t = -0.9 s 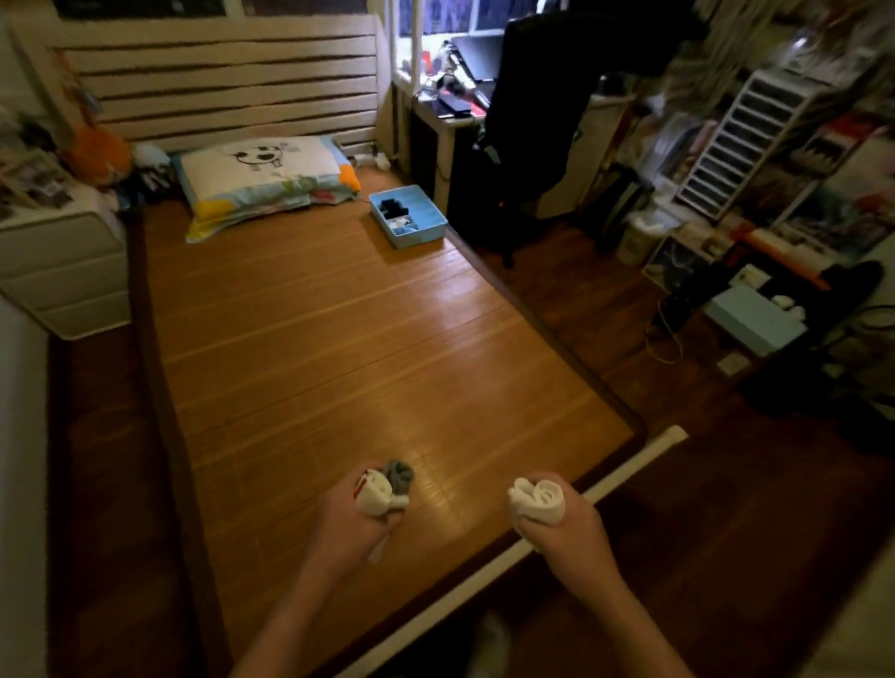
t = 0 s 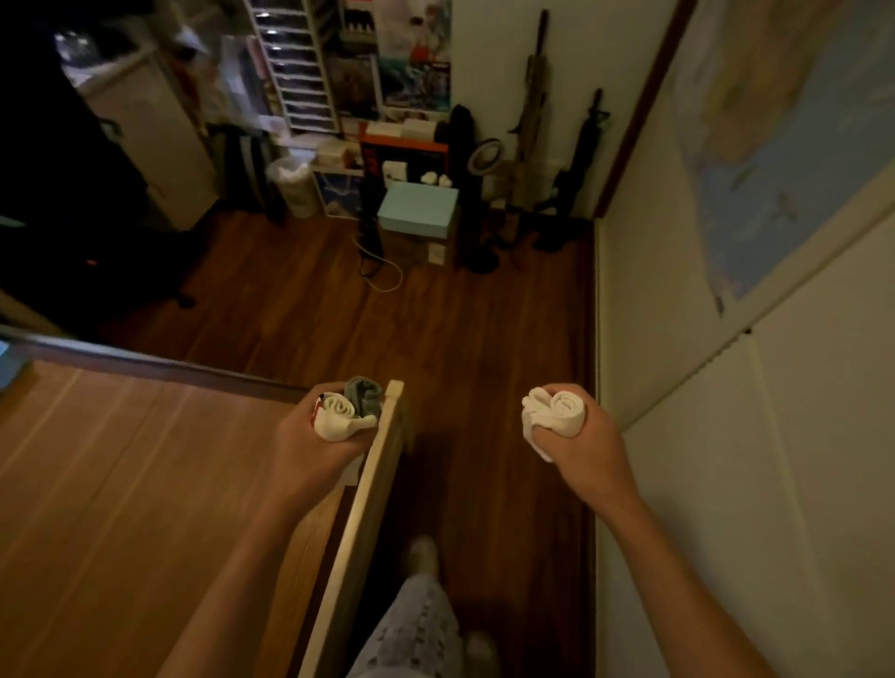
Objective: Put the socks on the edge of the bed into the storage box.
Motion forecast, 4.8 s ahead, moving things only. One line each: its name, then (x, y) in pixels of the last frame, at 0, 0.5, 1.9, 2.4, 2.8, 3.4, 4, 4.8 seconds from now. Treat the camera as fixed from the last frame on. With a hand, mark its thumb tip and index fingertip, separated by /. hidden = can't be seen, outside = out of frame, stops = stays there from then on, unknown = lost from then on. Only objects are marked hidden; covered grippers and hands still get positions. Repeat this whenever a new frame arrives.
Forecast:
plain white rolled socks: (552, 417) (549, 234) (224, 51) (55, 92) outside outside outside outside
gray rolled socks: (364, 396) (420, 203) (159, 85) (12, 107) outside outside outside outside
cream rolled socks with red trim: (337, 418) (404, 207) (160, 84) (18, 102) outside outside outside outside
left hand: (373, 434)/(359, 396) (424, 224)/(417, 192) (182, 89)/(156, 66) (36, 96)/(7, 100) outside outside outside outside
right hand: (529, 426)/(534, 396) (527, 227)/(534, 195) (212, 35)/(198, 27) (48, 76)/(24, 64) outside outside outside outside

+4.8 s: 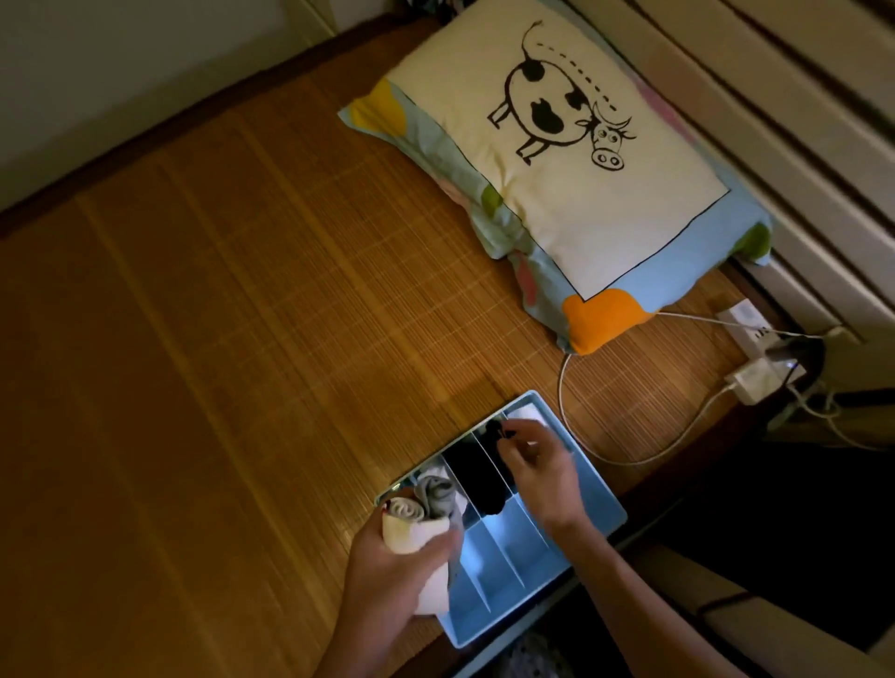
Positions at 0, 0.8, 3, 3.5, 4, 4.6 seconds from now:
gray rolled socks: (438, 498) (448, 639) (451, 602) stops
cream rolled socks with red trim: (414, 538) outside hidden hidden hidden (470, 552)
left hand: (461, 546)/(439, 529) (406, 662)/(408, 637) unknown
right hand: (507, 441)/(504, 426) (436, 637)/(437, 626) unknown

